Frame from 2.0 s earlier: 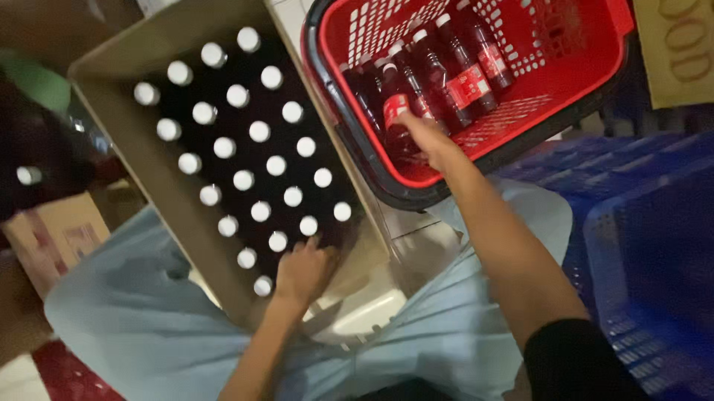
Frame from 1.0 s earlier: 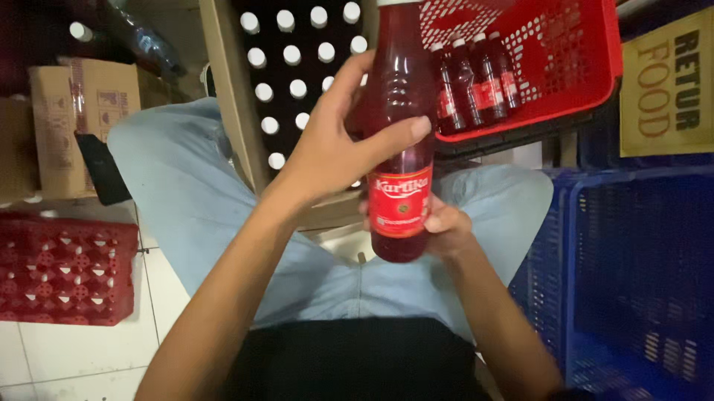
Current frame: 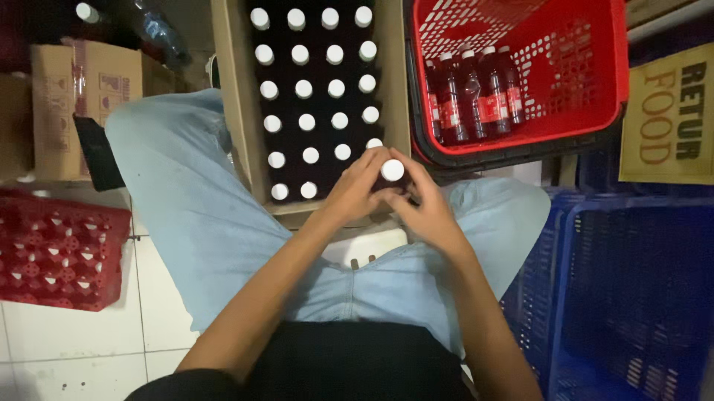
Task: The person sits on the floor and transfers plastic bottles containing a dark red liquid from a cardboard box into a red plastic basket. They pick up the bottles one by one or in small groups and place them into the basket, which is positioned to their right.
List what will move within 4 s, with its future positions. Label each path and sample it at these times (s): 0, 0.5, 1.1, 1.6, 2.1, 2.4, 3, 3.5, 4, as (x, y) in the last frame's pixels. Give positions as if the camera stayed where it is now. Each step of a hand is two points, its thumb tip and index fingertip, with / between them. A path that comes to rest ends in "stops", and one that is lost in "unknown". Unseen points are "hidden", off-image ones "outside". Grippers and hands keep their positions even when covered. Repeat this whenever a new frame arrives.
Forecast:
red syrup bottle with white cap: (390, 178) (385, 177) (373, 182) stops
left hand: (396, 196)/(398, 163) (332, 169)/(340, 142) (338, 191)/(332, 179) (348, 190)/(350, 140) (352, 190)/(346, 140) (351, 189)/(347, 139) (298, 101)/(272, 54) (259, 104)/(241, 68) (262, 92)/(239, 71)
right hand: (388, 196)/(396, 153) (382, 189)/(391, 174) (383, 182)/(389, 181) (375, 183)/(380, 162) (371, 182)/(377, 143) (371, 184)/(379, 140) (397, 140)/(410, 111) (444, 118)/(446, 106) (475, 114)/(490, 109)

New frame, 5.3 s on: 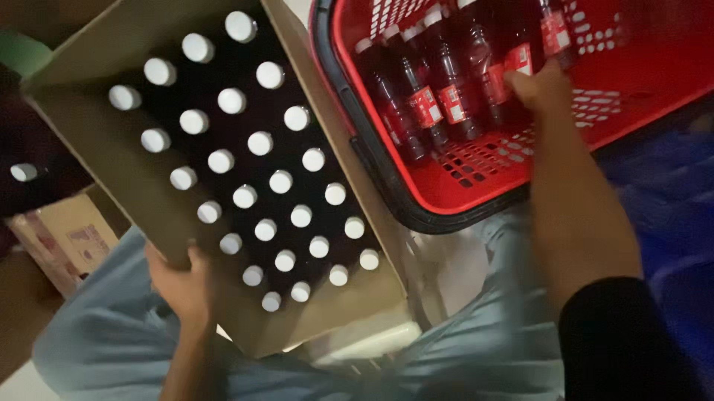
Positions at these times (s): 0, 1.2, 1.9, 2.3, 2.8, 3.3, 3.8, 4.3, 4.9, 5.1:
red syrup bottle with white cap: (514, 50) (345, 287) (322, 295) (314, 294) (313, 274) (300, 299) (302, 286) (295, 288) stops
red syrup bottle with white cap: (485, 65) (485, 65) (485, 65) (485, 65) (485, 65) (485, 65) (485, 65) (485, 60) (506, 88) (518, 118)
left hand: (190, 251)/(175, 240) outside/(306, 318) outside/(295, 341) (308, 376)/(312, 314) (312, 343)/(311, 294) (368, 350)/(361, 307) (382, 330)/(387, 285) (387, 317)/(387, 276) (383, 330)/(385, 291) (379, 339)/(381, 299)
right hand: (508, 81)/(537, 70) (349, 397)/(342, 350) (389, 344)/(384, 288) (416, 300)/(414, 268) (424, 282)/(416, 259) (491, 239)/(490, 210) (505, 94)/(532, 61) (480, 94)/(518, 76) (498, 98)/(532, 93) (520, 138)/(558, 118)

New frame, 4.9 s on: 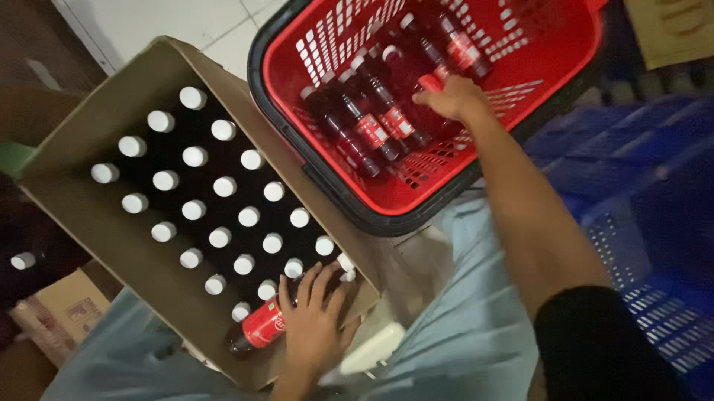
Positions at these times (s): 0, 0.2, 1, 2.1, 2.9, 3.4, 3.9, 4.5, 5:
red syrup bottle with white cap: (424, 95) (429, 115) (312, 326) (265, 271) (257, 283) stops
red syrup bottle with white cap: (388, 105) (388, 105) (388, 105) (388, 105) (388, 105) (388, 105) (386, 105) (383, 132) (370, 269)
left hand: (360, 326)/(352, 288) (357, 336)/(349, 295) outside/(276, 351) (264, 324)/(257, 277) (348, 332)/(336, 299) (364, 326)/(334, 273) (366, 316)/(336, 264) (363, 330)/(334, 280) (354, 339)/(326, 299)
right hand: (413, 103)/(444, 94) (423, 127)/(458, 107) outside/(319, 361) (334, 374)/(318, 333) (342, 332)/(334, 315) (389, 139)/(393, 112) (387, 134)/(416, 103) (380, 155)/(393, 140) (389, 348)/(360, 313)

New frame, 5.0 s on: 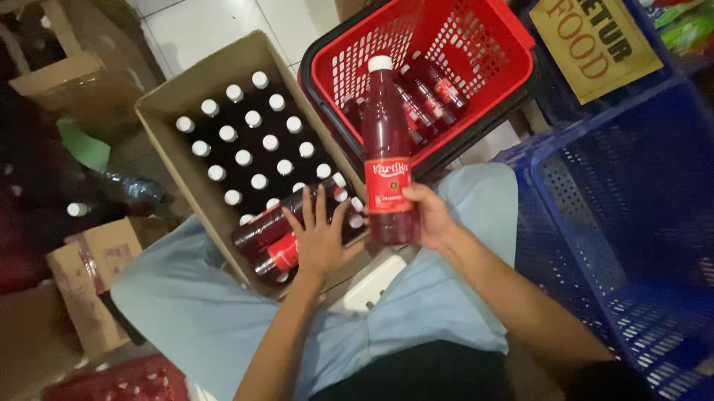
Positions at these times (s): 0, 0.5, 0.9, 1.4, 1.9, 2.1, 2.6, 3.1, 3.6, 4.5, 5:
red syrup bottle with white cap: (387, 156) (370, 191) (327, 187) (280, 178) (277, 183) (276, 184) (266, 192) stops
red syrup bottle with white cap: (380, 122) (380, 122) (380, 122) (380, 122) (380, 122) (380, 122) (380, 122) (374, 127) (369, 120) (367, 143) (381, 117)
left hand: (367, 249)/(348, 206) (378, 244)/(347, 192) (340, 235)/(312, 185) (281, 215)/(263, 173) (279, 205)/(262, 174) (287, 203)/(264, 169) (370, 259)/(373, 214) (367, 240)/(380, 210) (371, 227)/(377, 213) (372, 229)/(379, 211) (372, 240)/(377, 216)
right hand: (400, 199)/(379, 188) (371, 253)/(354, 219) (336, 270)/(336, 203) (345, 276)/(334, 221) (341, 269)/(329, 219) (341, 267)/(328, 219) (381, 154)/(369, 142) (377, 150)/(391, 135) (371, 133)/(383, 124) (354, 125)/(369, 138) (386, 99)/(367, 117)

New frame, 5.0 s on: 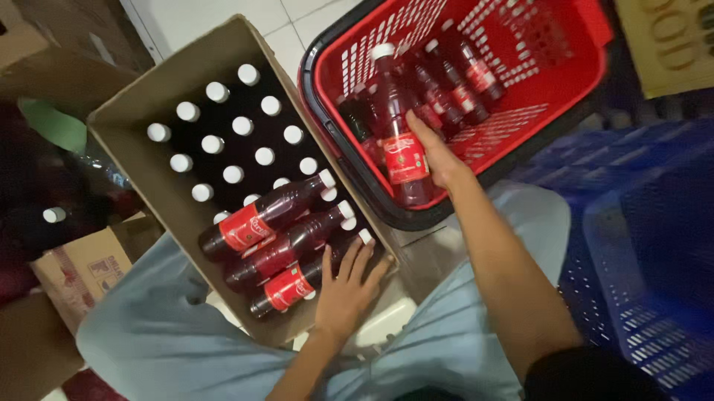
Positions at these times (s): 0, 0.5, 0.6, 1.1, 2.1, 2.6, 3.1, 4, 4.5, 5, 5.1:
red syrup bottle with white cap: (402, 134) (426, 219) (423, 230) (326, 229) (257, 175) (245, 178) stops
red syrup bottle with white cap: hidden hidden hidden hidden (375, 140) (375, 140) (382, 125) (385, 138) (378, 200) (321, 230) (303, 230)
left hand: (381, 290)/(390, 263) (359, 313)/(344, 283) (374, 333)/(341, 285) (310, 318)/(272, 270) (238, 225)/(221, 184) (307, 249)/(306, 215) (367, 283)/(383, 254) (370, 294)/(383, 260) (348, 293)/(351, 281) (336, 304)/(302, 260) (315, 298)/(284, 255)
right hand: (411, 119)/(384, 133) (477, 240)/(397, 224) (471, 255)/(391, 233) (339, 271)/(345, 229) (304, 286)/(308, 238) (370, 204)/(378, 186) (386, 157)/(403, 133) (383, 148)/(388, 153) (384, 277)/(376, 246) (328, 330)/(327, 270) (326, 314)/(328, 257)

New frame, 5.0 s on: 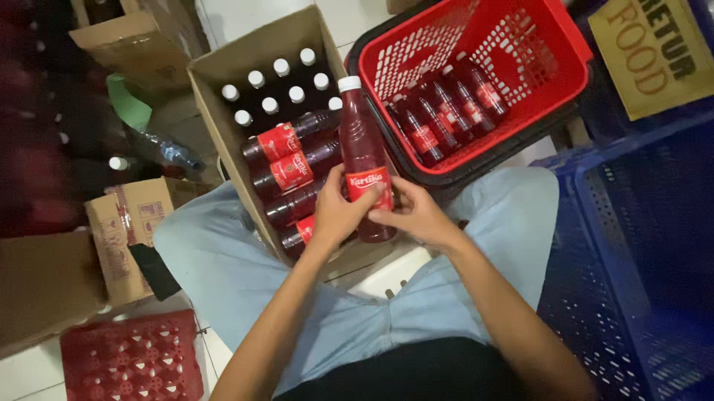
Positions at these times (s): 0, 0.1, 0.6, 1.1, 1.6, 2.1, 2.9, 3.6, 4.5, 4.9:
red syrup bottle with white cap: (365, 164) (351, 161) (272, 71) (288, 108) (289, 107) (278, 113) stops
dark green syrup bottle: (395, 129) (395, 129) (395, 129) (395, 129) (395, 129) (395, 129) (395, 129) (395, 129) (396, 133) (424, 118)
left hand: (383, 194)/(354, 169) (368, 185)/(343, 158) (281, 110)/(251, 59) (275, 126)/(275, 90) (303, 118)/(279, 86) (409, 207)/(403, 170) (415, 214)/(397, 168) (389, 188)/(390, 187) (408, 206)/(397, 197) (420, 223)/(406, 171)
right hand: (371, 226)/(372, 182) (371, 210)/(377, 165) (383, 173)/(399, 145) (383, 169)/(398, 142) (382, 168)/(396, 142) (413, 148)/(415, 135) (472, 103)/(496, 96) (480, 70)/(502, 64) (389, 120)/(399, 120) (421, 75)/(414, 89)

